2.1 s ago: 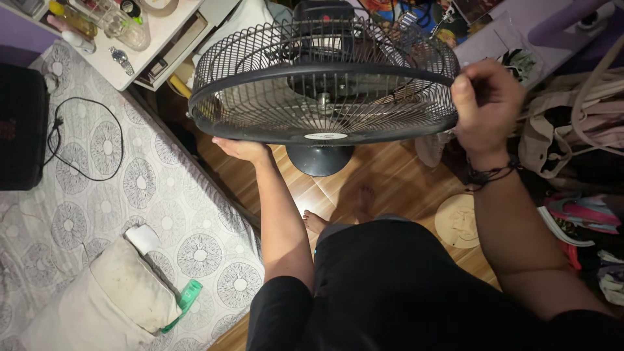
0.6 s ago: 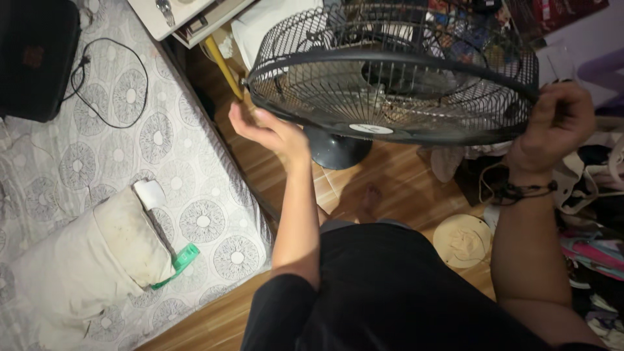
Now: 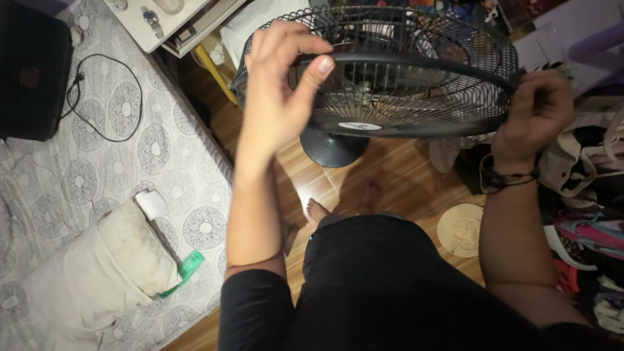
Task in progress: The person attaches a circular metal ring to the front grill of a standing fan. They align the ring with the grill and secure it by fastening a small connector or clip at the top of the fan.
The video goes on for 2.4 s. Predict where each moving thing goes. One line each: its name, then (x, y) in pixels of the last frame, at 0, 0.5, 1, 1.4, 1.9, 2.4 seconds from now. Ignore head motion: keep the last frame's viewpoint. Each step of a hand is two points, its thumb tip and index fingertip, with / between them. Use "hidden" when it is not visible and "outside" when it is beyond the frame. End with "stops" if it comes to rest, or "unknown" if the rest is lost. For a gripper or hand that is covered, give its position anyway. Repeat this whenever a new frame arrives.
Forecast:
black circular fan grill ring: (378, 93) (390, 90) (387, 92) (371, 96) (379, 90) (363, 96)
left hand: (332, 61)/(323, 48) (327, 58)/(315, 50) (324, 66)/(314, 46) (429, 105)/(422, 41) (435, 97)/(430, 40) (435, 100)/(430, 43)
right hand: (526, 86)/(525, 89) (514, 84)/(522, 81) (508, 84)/(513, 84) (502, 87)/(502, 94) (483, 111)/(517, 86) (447, 127)/(473, 106)

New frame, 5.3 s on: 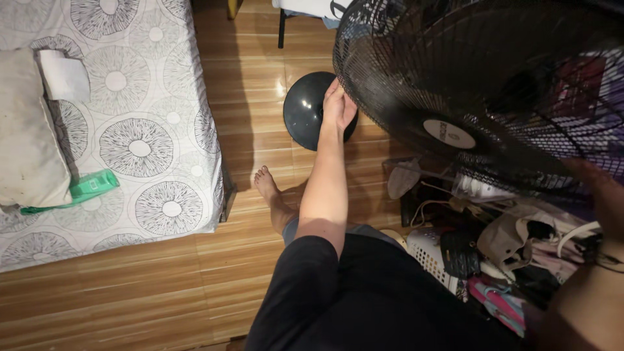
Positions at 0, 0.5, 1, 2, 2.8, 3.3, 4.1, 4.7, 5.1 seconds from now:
black circular fan grill ring: (483, 96) (490, 98) (503, 110) (534, 121) (525, 118) (530, 127) (499, 145) (492, 141) (478, 131)
left hand: (346, 77)/(353, 68) (341, 76)/(351, 66) (366, 57)/(351, 13) (413, 32)/(414, 14) (424, 106)/(426, 13) (429, 73)/(435, 22) (394, 81)/(393, 39) (363, 73)/(359, 44) (328, 62)/(335, 54)

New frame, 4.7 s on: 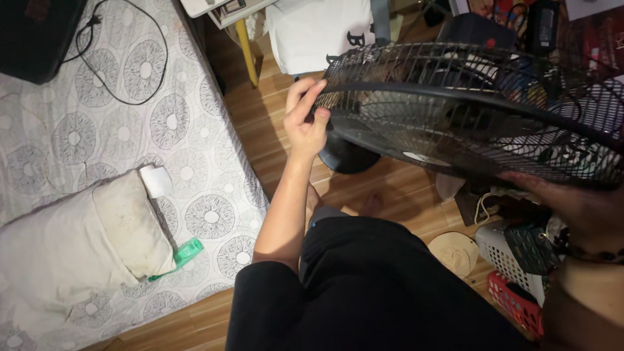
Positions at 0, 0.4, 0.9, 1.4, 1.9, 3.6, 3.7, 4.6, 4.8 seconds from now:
black circular fan grill ring: (468, 132) (462, 122) (451, 130) (461, 129) (481, 116) (449, 118) (402, 106) (490, 127) (493, 122)
left hand: (325, 109)/(318, 84) (306, 98)/(312, 89) (314, 98)/(316, 94) (331, 116)/(332, 106) (350, 127)/(357, 119) (423, 137)/(450, 127) (418, 137)/(441, 128) (337, 116)/(326, 97) (350, 113)/(333, 95)
right hand: (566, 156)/(532, 151) (543, 183)/(537, 160) (542, 176)/(528, 162) (544, 186)/(530, 163) (565, 185)/(554, 162) (574, 162)/(565, 132) unknown

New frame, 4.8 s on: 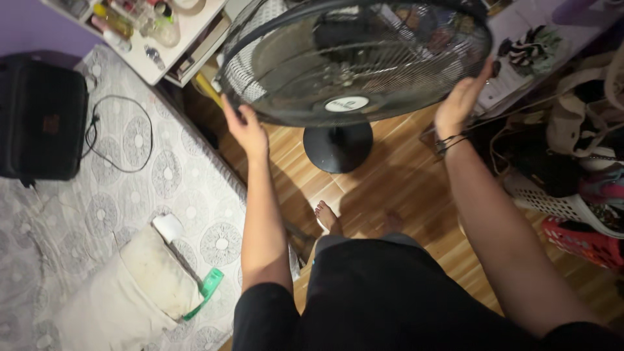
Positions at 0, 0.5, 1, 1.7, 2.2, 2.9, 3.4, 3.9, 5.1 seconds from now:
black circular fan grill ring: (353, 60) (365, 55) (320, 75) (320, 75) (360, 126) (367, 116) (376, 93) (375, 94) (346, 107)
left hand: (243, 104)/(225, 94) (255, 96)/(228, 81) (282, 146)/(282, 145) (272, 164)/(278, 169) (219, 132)/(212, 118) (247, 121)/(250, 113) (233, 109)/(240, 104) (222, 105)/(232, 103) (256, 130)/(224, 104)
right hand: (468, 77)/(488, 55) (470, 78)/(488, 66) (399, 135)/(385, 138) (366, 155)/(353, 161) (238, 155)/(240, 149) (248, 121)/(258, 106) (233, 112)/(240, 98) (227, 112)/(241, 97) (355, 108)/(383, 32)

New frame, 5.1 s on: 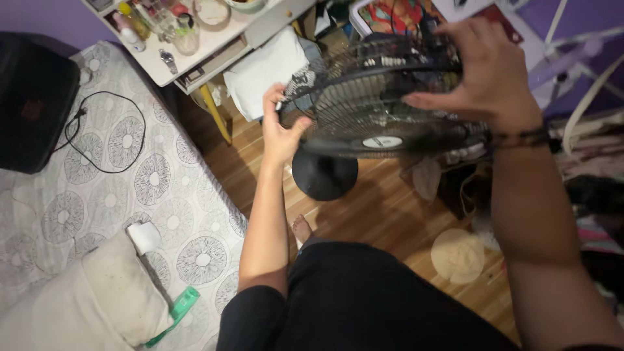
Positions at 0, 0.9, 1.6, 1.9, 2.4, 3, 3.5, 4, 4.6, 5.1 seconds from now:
black circular fan grill ring: (388, 109) (391, 120) (391, 104) (382, 100) (396, 105) (423, 115) (418, 118) (419, 112) stops
left hand: (312, 120)/(286, 97) (396, 111)/(376, 59) (401, 119)/(403, 58) (405, 110)/(398, 55) (339, 107)/(310, 72) (290, 108)/(293, 104) (299, 110)/(302, 107) (300, 112)/(301, 109) (300, 107)/(304, 104) (299, 106)/(304, 103)
right hand: (411, 101)/(443, 42) (412, 112)/(435, 69) (430, 114)/(469, 64) (432, 128)/(495, 83) (455, 125)/(508, 86) (337, 102)/(339, 91) (305, 110)/(313, 97) (308, 105)/(318, 96) (312, 103)/(319, 92) (311, 101)/(317, 90)

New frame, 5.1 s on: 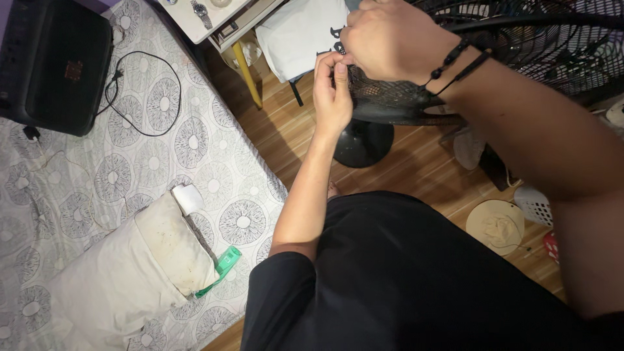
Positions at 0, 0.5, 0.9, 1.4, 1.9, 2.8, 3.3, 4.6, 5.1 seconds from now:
black circular fan grill ring: (483, 68) (491, 79) (490, 78) (487, 76) (477, 79) (476, 77) (476, 76) (398, 54) (392, 55)
left hand: (342, 63)/(346, 59) (351, 70)/(352, 65) (354, 72)/(352, 67) (357, 71)/(354, 66) (358, 72)/(354, 62) (355, 69)/(345, 54) (357, 70)/(353, 59) (375, 66)/(370, 50) (372, 66)/(370, 49)
right hand: (357, 57)/(365, 44) (382, 56)/(396, 45) (383, 64)/(392, 53) (381, 65)/(385, 59) (374, 67)/(381, 60) (375, 65)/(371, 56) (370, 55)/(384, 53) (392, 55)/(396, 46) (388, 56)/(392, 49)

